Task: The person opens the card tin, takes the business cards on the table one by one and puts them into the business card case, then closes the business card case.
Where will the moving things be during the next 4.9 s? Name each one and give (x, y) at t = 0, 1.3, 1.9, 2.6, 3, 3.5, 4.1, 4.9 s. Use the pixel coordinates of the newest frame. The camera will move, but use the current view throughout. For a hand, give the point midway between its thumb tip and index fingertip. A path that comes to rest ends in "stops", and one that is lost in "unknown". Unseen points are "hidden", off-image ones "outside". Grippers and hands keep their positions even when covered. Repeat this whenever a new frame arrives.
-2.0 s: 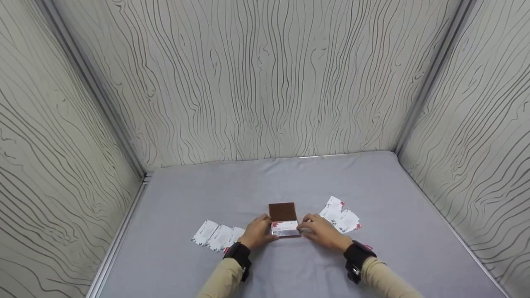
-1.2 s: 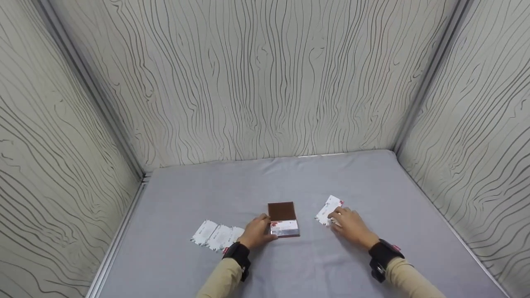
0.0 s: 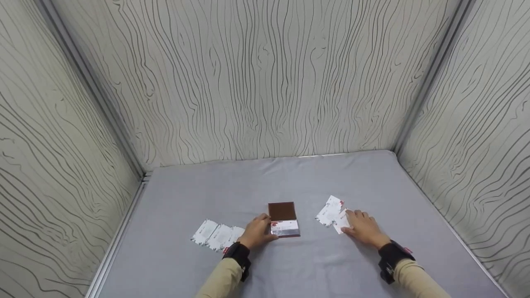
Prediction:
white business card with green pattern: (343, 222) (342, 223) (340, 221) (316, 218) (303, 218) (289, 218) (284, 221) (282, 223)
right hand: (351, 227) (350, 220) (344, 217) (323, 217) (311, 217) (301, 219) (295, 222) (294, 226)

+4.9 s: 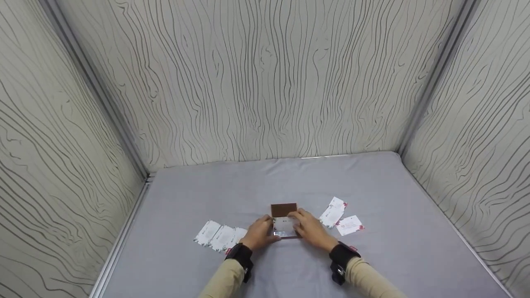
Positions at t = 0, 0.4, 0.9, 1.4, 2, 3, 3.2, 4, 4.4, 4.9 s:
right hand: (297, 228) (295, 232) (295, 234) (295, 235) (295, 236) (321, 230) (327, 227) (335, 224) stops

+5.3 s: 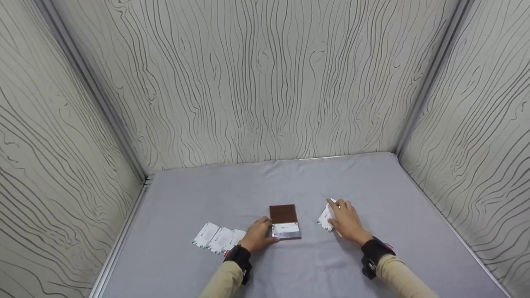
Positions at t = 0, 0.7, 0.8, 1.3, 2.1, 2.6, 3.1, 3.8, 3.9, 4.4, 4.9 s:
white business card with green pattern: (327, 217) (320, 217) (318, 217) (305, 217) (287, 222) (283, 225) (284, 227) stops
right hand: (335, 216) (328, 213) (326, 213) (315, 216) (302, 222) (297, 227) (297, 228) (295, 235) (296, 235) (296, 236) (298, 239)

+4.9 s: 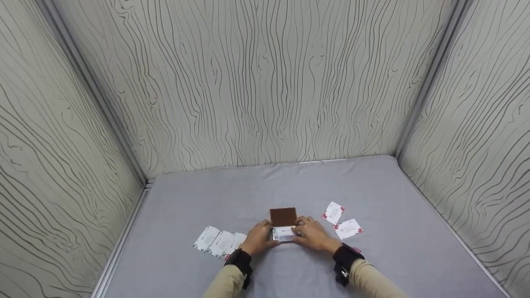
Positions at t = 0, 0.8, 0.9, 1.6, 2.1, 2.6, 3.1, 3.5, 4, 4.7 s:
white business card with red flowers: (348, 228) (348, 228) (348, 228) (343, 229) (344, 230) (342, 235) (334, 231) (319, 227) (299, 226) (285, 230)
right hand: (299, 242) (329, 238) (333, 238) (351, 235) (351, 235) (353, 235) (348, 231) (332, 228) (312, 227) (299, 230)

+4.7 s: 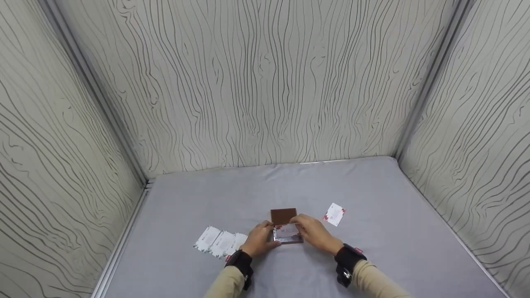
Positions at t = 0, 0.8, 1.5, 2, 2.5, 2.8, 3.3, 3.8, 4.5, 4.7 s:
right hand: (300, 231) (298, 231) (295, 238) (295, 240) (295, 240) (296, 241) (311, 230) (335, 220) (342, 221) (342, 222)

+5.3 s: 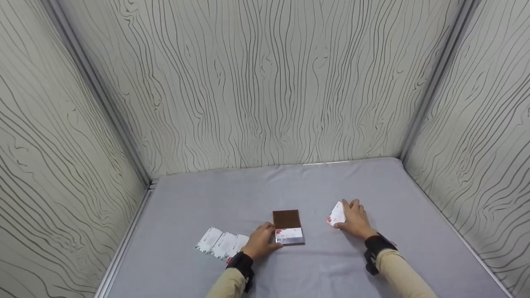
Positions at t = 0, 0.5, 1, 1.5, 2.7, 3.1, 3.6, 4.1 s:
white business card with red flowers: (336, 214) (338, 217) (333, 218) (314, 219) (290, 229) (288, 230) stops
right hand: (345, 221) (348, 216) (340, 215) (323, 217) (303, 229) (301, 231) (301, 231) (302, 237)

